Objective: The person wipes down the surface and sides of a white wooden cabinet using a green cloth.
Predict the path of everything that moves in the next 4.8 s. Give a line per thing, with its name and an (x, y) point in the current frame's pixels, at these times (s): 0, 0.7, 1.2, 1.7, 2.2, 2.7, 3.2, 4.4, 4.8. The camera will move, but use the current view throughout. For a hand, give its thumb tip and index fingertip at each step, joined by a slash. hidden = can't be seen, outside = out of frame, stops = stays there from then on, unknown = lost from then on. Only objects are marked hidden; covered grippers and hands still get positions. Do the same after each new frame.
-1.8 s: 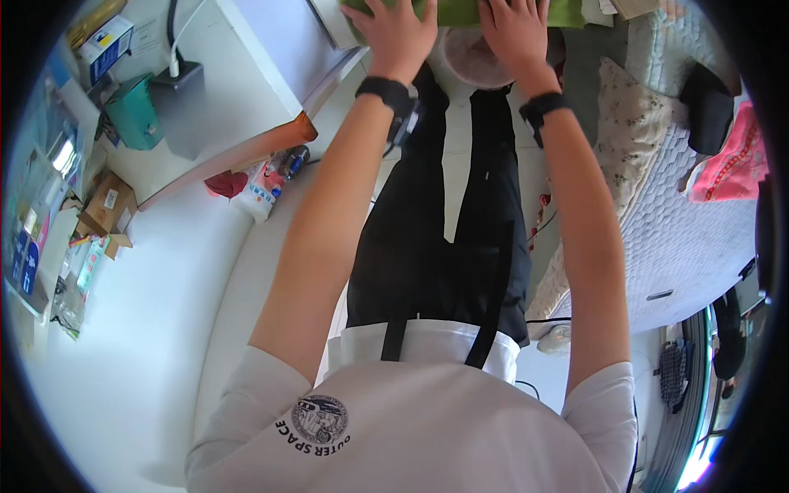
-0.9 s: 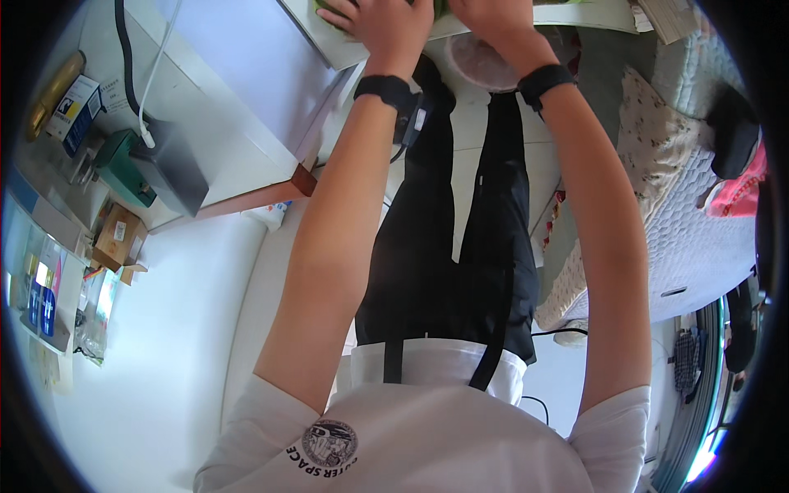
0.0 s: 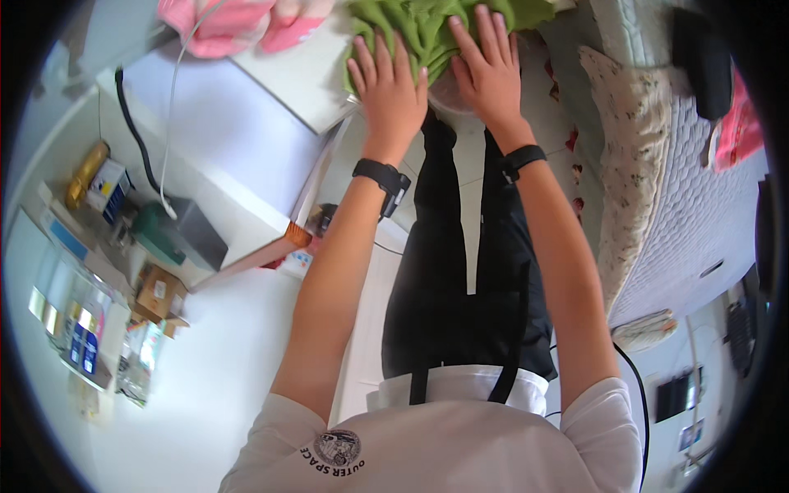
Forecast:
green cloth: (429, 27) (439, 28) (453, 7) outside (364, 55) (450, 20) (416, 33) (427, 19) (382, 110)
left hand: (424, 70)/(390, 32) (437, 76)/(445, 29) (461, 52)/(480, 7) (502, 52)/(517, 10) (381, 101)/(363, 57) (451, 58)/(439, 11) (435, 80)/(415, 33) (456, 59)/(459, 5) (395, 153)/(380, 115)
right hand: (459, 55)/(461, 19) (464, 39)/(443, 26) (474, 27)/(450, 19) (498, 20)/(473, 7) (374, 74)/(342, 69) (426, 29)/(433, 19) (408, 67)/(389, 48) (449, 40)/(428, 30) (383, 120)/(361, 123)

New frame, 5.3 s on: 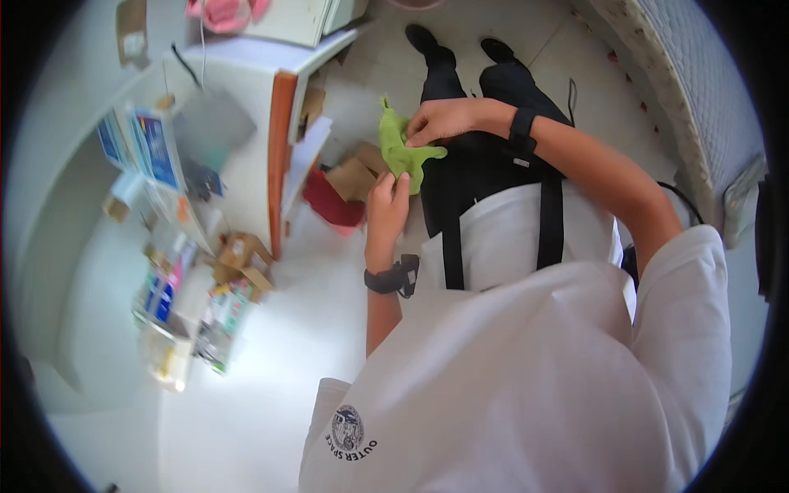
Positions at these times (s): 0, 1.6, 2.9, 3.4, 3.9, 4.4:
green cloth: (402, 148) (424, 442) (419, 411) (391, 428) (379, 441) (351, 481)
left hand: (403, 179)/(402, 179) (437, 435)/(443, 453) (415, 407)/(418, 442) (395, 431)/(414, 458) (386, 453)/(390, 464) outside
right hand: (412, 150)/(418, 153) (394, 422)/(381, 432) (395, 374)/(387, 379) (387, 419)/(385, 419) (378, 428)/(380, 433) (356, 463)/(356, 463)

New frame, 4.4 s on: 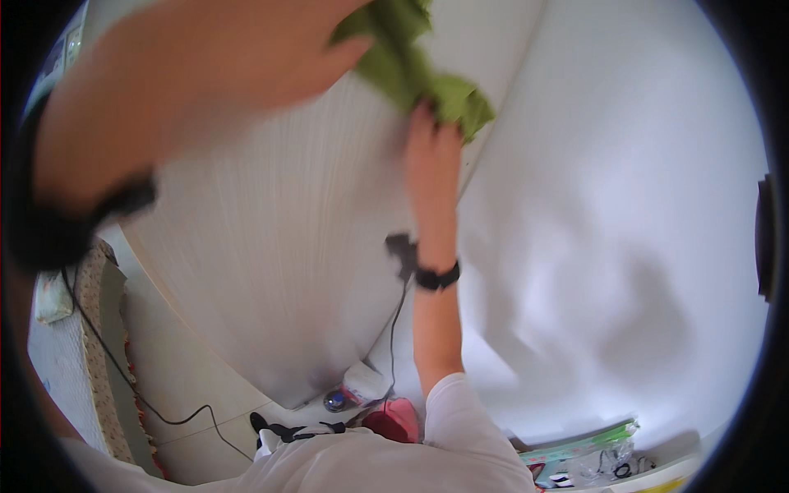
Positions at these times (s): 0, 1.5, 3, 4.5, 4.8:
green cloth: (413, 68) (252, 321) (354, 299) (352, 313) (348, 290)
left hand: (335, 27)/outside (211, 328)/(195, 312) (346, 307)/(356, 276) (339, 336)/(351, 310) (334, 317)/(338, 287)
right hand: (417, 120)/(427, 109) (274, 323)/(278, 306) (367, 301)/(374, 287) (349, 315)/(356, 312) (347, 296)/(356, 288)

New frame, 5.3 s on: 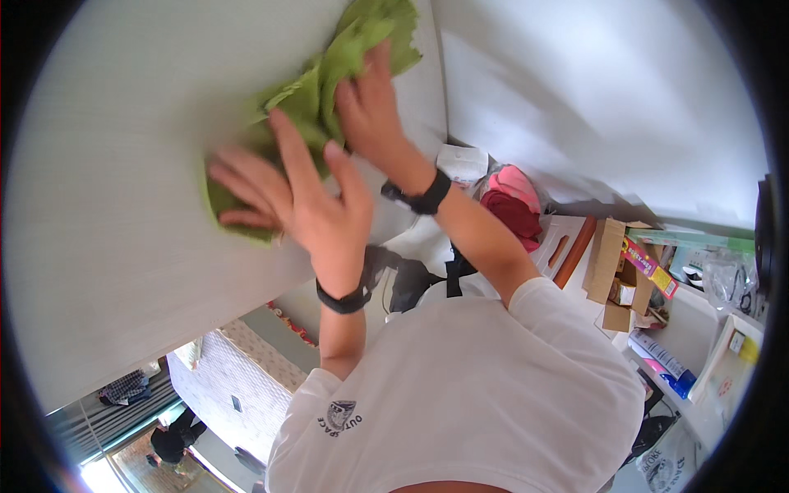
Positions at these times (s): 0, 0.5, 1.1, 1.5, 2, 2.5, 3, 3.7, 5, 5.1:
green cloth: (311, 105) (306, 98) (383, 86) (396, 118) (392, 152) (294, 245) (308, 231) (334, 231) (292, 240) (256, 248)
left hand: (334, 152)/(294, 120) (330, 137)/(278, 111) (397, 131)/(375, 97) (413, 149)/(396, 113) (399, 197)/(388, 167) (272, 280)/(236, 285) (291, 259)/(273, 247) (320, 237)/(298, 223) (269, 207)/(230, 189) (218, 196)/(169, 186)
right hand: (348, 88)/(349, 53) (354, 27)/outside (408, 64)/(428, 37) (398, 130)/(402, 110) (398, 134)/(399, 124) (322, 199)/(311, 165) (321, 237)/(298, 228) (366, 219)/(330, 208) (324, 271)/(313, 244) (285, 280)/(288, 246)

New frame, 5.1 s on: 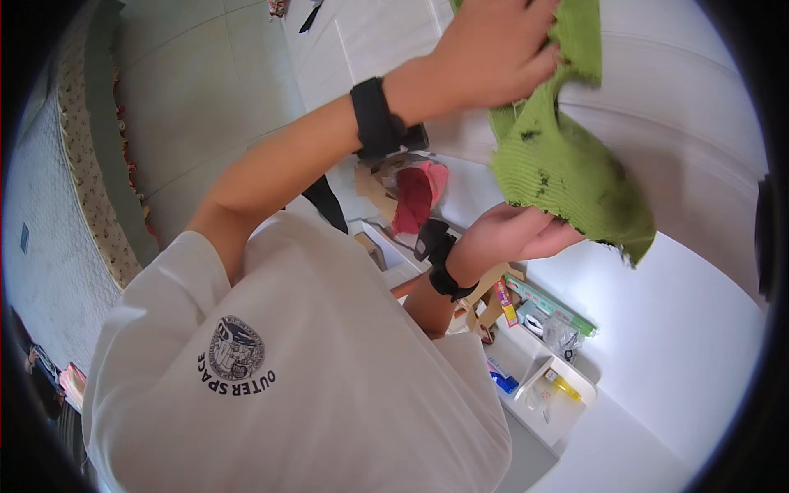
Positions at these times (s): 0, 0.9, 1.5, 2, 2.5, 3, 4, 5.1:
green cloth: (549, 136) (490, 86) (493, 68) (571, 90) (587, 108) (519, 53) outside outside
left hand: (545, 49)/outside outside outside outside unknown
right hand: (539, 182)/(577, 179) (472, 131)/(492, 111) (464, 94)/(486, 74) (500, 71)/(545, 56) (516, 75)/(566, 60) (488, 70)/(514, 62) outside outside

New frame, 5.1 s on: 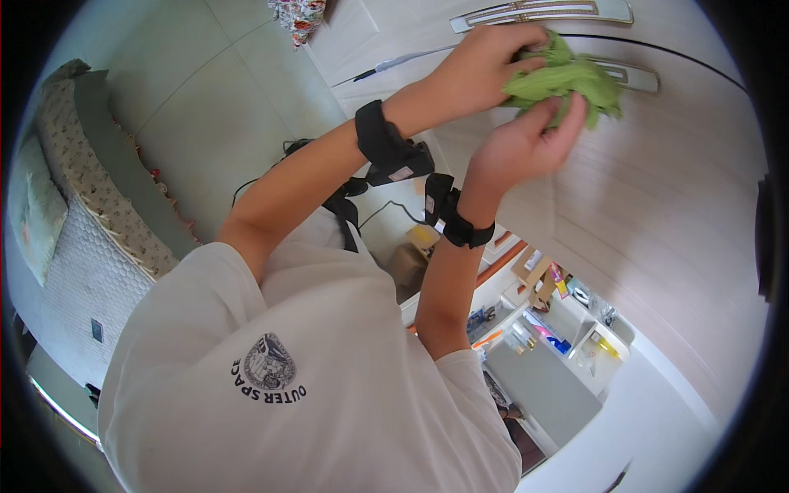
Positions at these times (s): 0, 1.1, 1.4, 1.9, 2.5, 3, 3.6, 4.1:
green cloth: (561, 81) (586, 239) (549, 250) (558, 177) (583, 218) (526, 197) (519, 181) (510, 174)
left hand: (538, 69)/(537, 53) (583, 188)/(632, 186) (577, 183)/(614, 201) (548, 196)/(587, 205) (567, 235)/(613, 246) (516, 189)/(569, 202) (503, 196)/(537, 196) (489, 190)/(528, 190)
right hand: (551, 101)/(570, 89) (564, 262)/(581, 268) (566, 259)/(578, 259) (543, 239)/(552, 228) (537, 208)/(559, 201) (509, 195)/(532, 192) (489, 194)/(498, 192) (482, 194)/(490, 187)

